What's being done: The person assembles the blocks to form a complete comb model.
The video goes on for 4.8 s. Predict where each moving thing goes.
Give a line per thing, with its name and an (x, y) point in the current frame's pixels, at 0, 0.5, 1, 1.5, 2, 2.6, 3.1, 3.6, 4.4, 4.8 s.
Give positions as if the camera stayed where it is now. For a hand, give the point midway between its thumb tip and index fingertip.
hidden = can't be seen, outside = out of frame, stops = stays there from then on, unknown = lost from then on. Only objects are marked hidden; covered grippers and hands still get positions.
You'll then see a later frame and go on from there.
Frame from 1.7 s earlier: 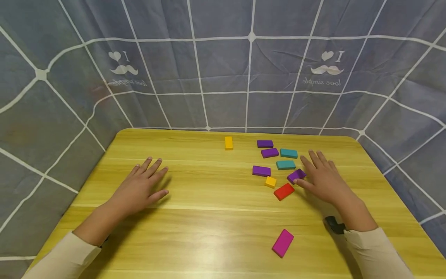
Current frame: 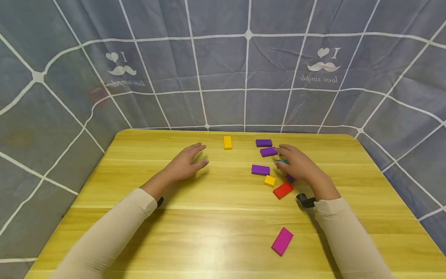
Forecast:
purple rectangular block: (268, 152) (268, 152) (268, 152) (268, 151) (268, 151) (268, 152) (266, 155) (264, 157) (258, 159) (255, 159)
left hand: (204, 153) (212, 147) (217, 143) (220, 141) (223, 140) (224, 142) stops
right hand: (274, 156) (271, 152) (270, 150) (270, 148) (270, 150) (269, 150) (268, 152) (264, 156) (257, 158) (254, 158)

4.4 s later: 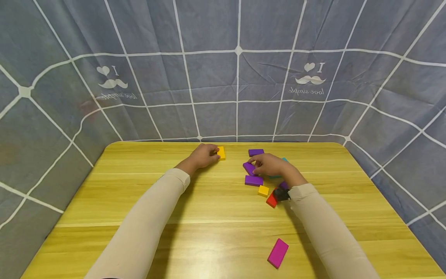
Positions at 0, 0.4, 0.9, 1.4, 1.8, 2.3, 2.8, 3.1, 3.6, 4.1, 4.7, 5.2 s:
purple rectangular block: (250, 169) (248, 168) (243, 168) (240, 167) (237, 166) (233, 166) (228, 168) (227, 167) (226, 168) (223, 167) stops
right hand: (249, 168) (246, 168) (242, 168) (239, 166) (236, 165) (232, 165) (227, 166) (226, 167) (224, 166) (222, 165) stops

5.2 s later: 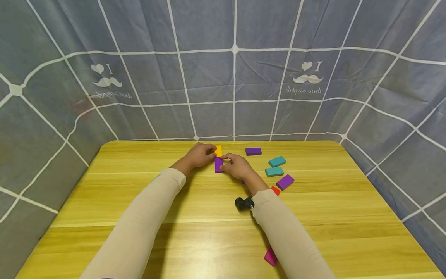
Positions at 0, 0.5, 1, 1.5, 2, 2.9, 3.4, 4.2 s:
left hand: (214, 152) (214, 153) (214, 156) (215, 162) stops
right hand: (218, 163) (218, 164) (218, 164) (218, 164) (218, 164) (218, 163) (223, 163) (246, 171)

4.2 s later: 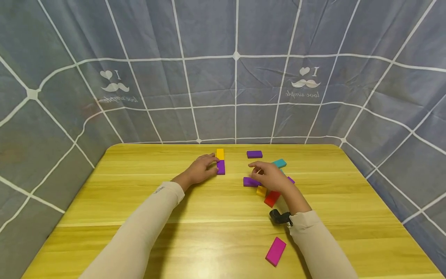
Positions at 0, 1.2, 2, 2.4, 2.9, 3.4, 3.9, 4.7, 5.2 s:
purple rectangular block: (252, 182) (252, 182) (252, 181) (249, 181) (247, 183) (244, 183) (238, 183) (231, 181) (227, 181)
right hand: (248, 171) (249, 173) (251, 177) (248, 178) (246, 180) (243, 181) (237, 181) (230, 180) (226, 181)

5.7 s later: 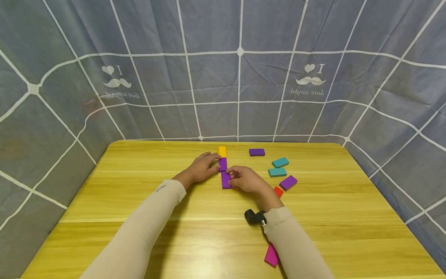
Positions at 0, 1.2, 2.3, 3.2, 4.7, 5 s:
left hand: (218, 162) (218, 163) (219, 162) (218, 166) (220, 176) (220, 177)

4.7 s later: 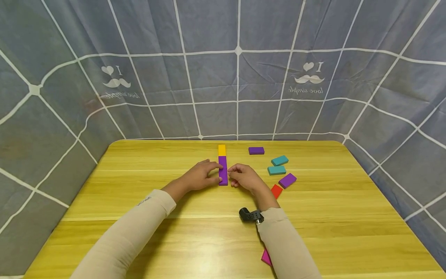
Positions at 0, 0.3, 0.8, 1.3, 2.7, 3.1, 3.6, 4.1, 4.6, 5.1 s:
right hand: (226, 175) (226, 174) (226, 174) (226, 174) (238, 165) (253, 175) (262, 185) (261, 190) stops

